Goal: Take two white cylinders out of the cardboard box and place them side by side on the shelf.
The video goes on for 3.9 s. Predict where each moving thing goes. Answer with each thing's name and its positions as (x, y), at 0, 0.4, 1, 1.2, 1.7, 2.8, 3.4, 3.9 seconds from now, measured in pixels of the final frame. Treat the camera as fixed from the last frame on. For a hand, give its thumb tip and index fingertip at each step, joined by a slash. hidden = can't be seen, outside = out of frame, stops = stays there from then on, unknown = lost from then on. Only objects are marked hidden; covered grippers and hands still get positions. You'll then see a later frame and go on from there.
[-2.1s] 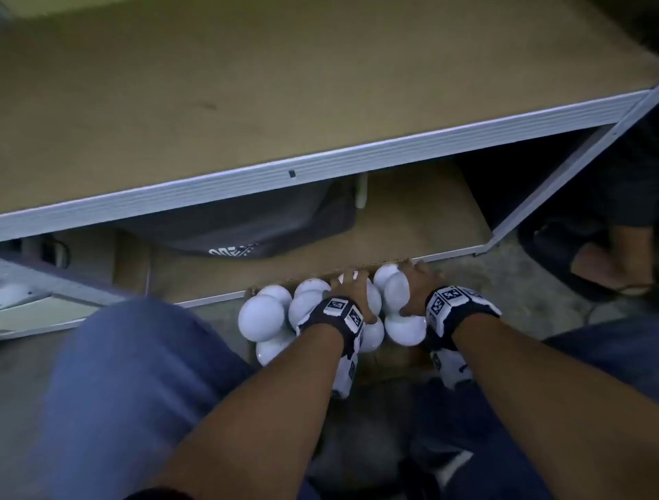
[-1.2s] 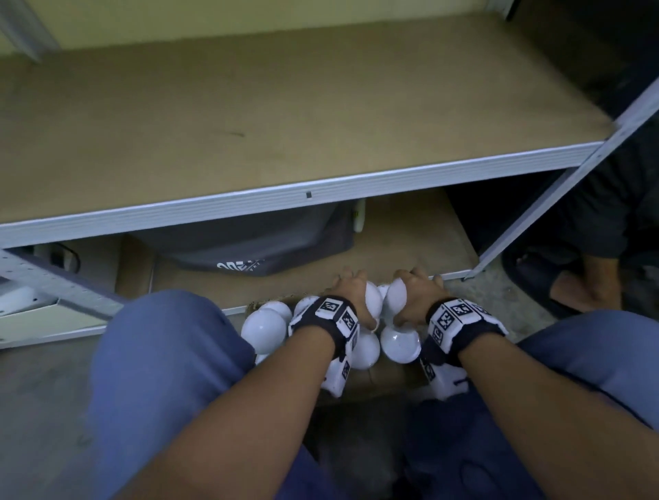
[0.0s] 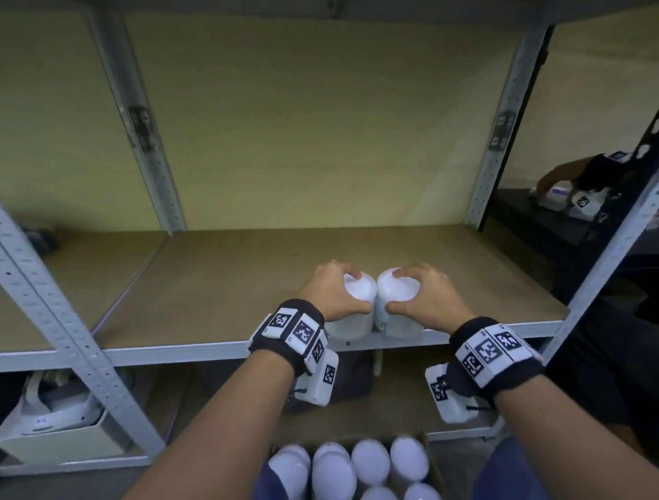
white cylinder: (353, 305) (357, 299) (357, 297) (358, 297) (381, 270) (401, 226) (393, 225) (393, 225)
white cylinder: (397, 302) (395, 297) (397, 297) (396, 296) (413, 269) (423, 223) (428, 224) (428, 224)
left hand: (370, 305)/(360, 278) (372, 302)/(364, 274) (360, 299)/(359, 284) (358, 295)/(359, 283) (383, 266)/(382, 256) (402, 219)/(400, 212) (385, 270)/(380, 254) (334, 402)/(328, 381)
right hand: (383, 308)/(391, 278) (385, 302)/(392, 273) (403, 299)/(397, 285) (405, 297)/(399, 284) (418, 266)/(416, 256) (429, 220)/(427, 212) (408, 274)/(405, 261) (365, 391)/(363, 377)

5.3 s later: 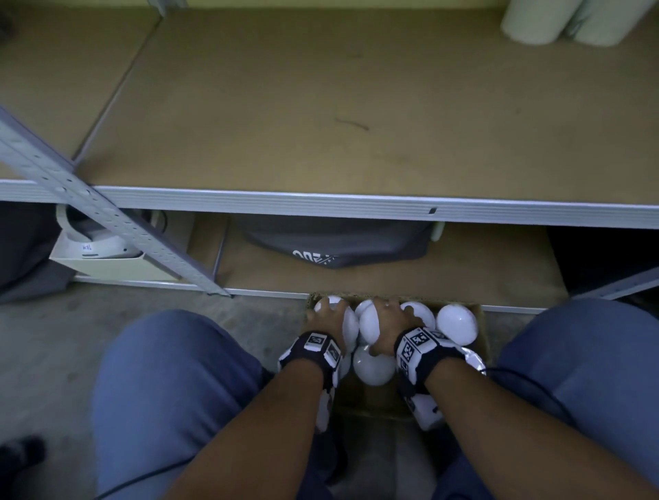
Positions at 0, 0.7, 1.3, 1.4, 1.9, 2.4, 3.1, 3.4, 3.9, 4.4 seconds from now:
white cylinder: (343, 325) (419, 273) (463, 127) (453, 135) (456, 133) (446, 121) (441, 23) (438, 1) outside outside
white cylinder: (371, 323) (492, 268) (566, 116) (541, 127) (536, 132) (535, 122) (494, 23) outside outside outside
left hand: (343, 355)/(344, 306) (409, 319)/(426, 212) (475, 166)/(459, 62) (471, 165)/(447, 79) (466, 160)/(453, 89) (434, 123)/(455, 96) (426, 19)/(440, 5) outside outside outside
right hand: (369, 353)/(373, 303) (479, 308)/(476, 214) (516, 156)/(551, 55) (500, 155)/(529, 76) (523, 140)/(531, 93) (540, 127)/(521, 105) (509, 21)/(495, 12) outside outside outside

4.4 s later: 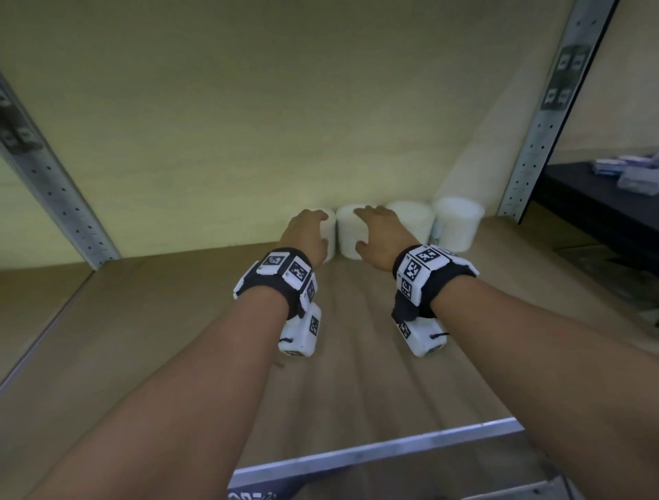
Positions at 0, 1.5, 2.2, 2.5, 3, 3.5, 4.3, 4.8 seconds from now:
white cylinder: hidden outside outside outside outside outside (243, 410) (245, 400)
white cylinder: hidden outside outside outside outside (344, 435) (315, 381) (315, 375)
left hand: (324, 237)/(322, 214) outside outside outside outside outside/(243, 422) (247, 450)/(232, 389) (207, 441)/(239, 418)
right hand: (360, 242)/(359, 212) outside outside outside outside outside/(322, 394) (307, 425)/(306, 358) (323, 413)/(312, 385)

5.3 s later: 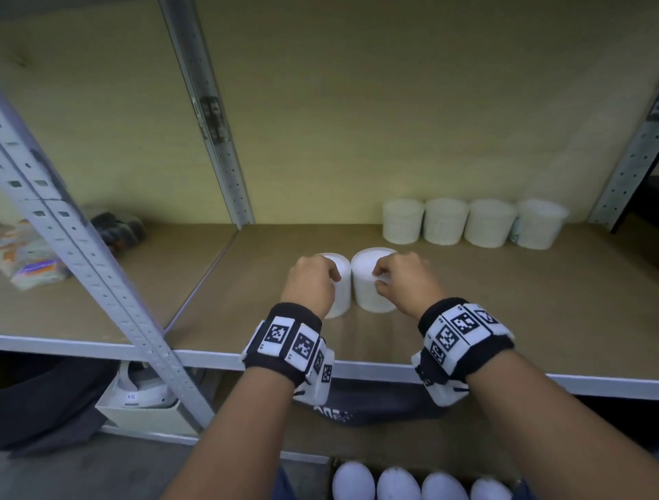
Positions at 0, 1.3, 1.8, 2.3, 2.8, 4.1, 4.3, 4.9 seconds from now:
white cylinder: (335, 285) (333, 220) (324, 221) stops
white cylinder: (373, 278) (357, 220) stops
white cylinder: outside outside outside outside hidden outside (408, 490) (438, 358)
white cylinder: outside outside outside outside outside (423, 496) (453, 466) (510, 363)
left hand: (321, 279)/(339, 276) (331, 220)/(331, 205) (357, 297)/(353, 275) outside/(390, 482) outside outside/(385, 478) outside/(408, 450) (454, 370)/(440, 308)
right hand: (379, 280)/(374, 269) (361, 221)/(363, 209) (399, 297)/(401, 280) outside/(431, 479) outside outside/(418, 456) (449, 496)/(438, 420) (495, 378)/(491, 319)

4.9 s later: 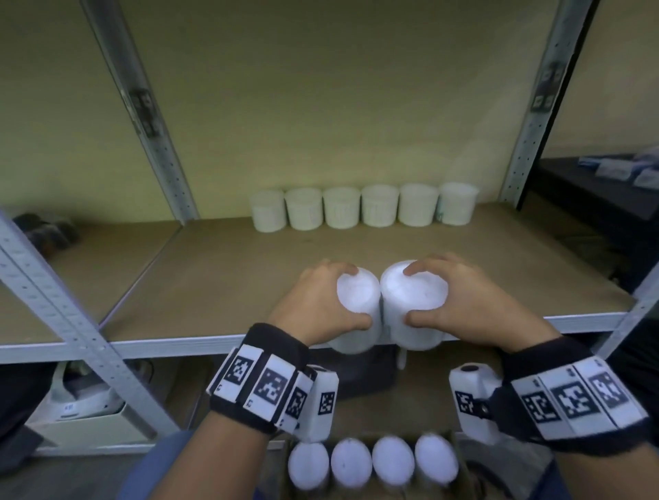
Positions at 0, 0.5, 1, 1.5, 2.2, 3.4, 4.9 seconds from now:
white cylinder: (355, 307) (358, 285) (352, 285) (395, 268) (440, 227) (430, 221) (430, 221)
white cylinder: (412, 303) (402, 285) (402, 285) (441, 271) (471, 226) (474, 222) (474, 222)
left hand: (371, 318)/(361, 269) (371, 293)/(360, 258) (349, 290)/(355, 279) (388, 269)/(399, 260) (430, 224)/(440, 218) (454, 318)/(446, 296) (400, 483)/(404, 451)
right hand: (403, 319)/(401, 273) (393, 296)/(398, 259) (410, 290)/(405, 280) (448, 271)/(443, 261) (480, 221)/(476, 216) (487, 330)/(481, 312) (428, 468)/(421, 430)

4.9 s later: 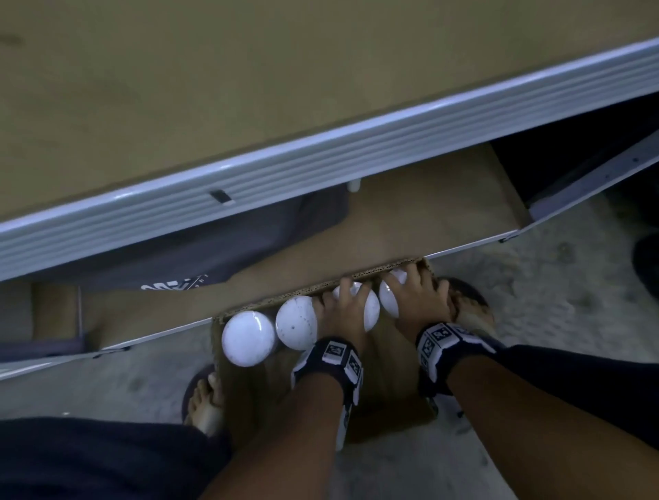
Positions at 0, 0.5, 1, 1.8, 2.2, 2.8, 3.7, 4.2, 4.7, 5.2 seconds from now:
white cylinder: (359, 306) (364, 320) (381, 352) hidden outside hidden outside outside outside outside
white cylinder: (393, 294) (399, 293) (451, 282) outside outside outside outside outside outside outside
left hand: (364, 331)/(366, 295) (369, 353)/(364, 291) (389, 442)/(385, 237) unknown
right hand: (396, 310)/(386, 269) (409, 333)/(401, 267) (471, 425)/(445, 249) unknown

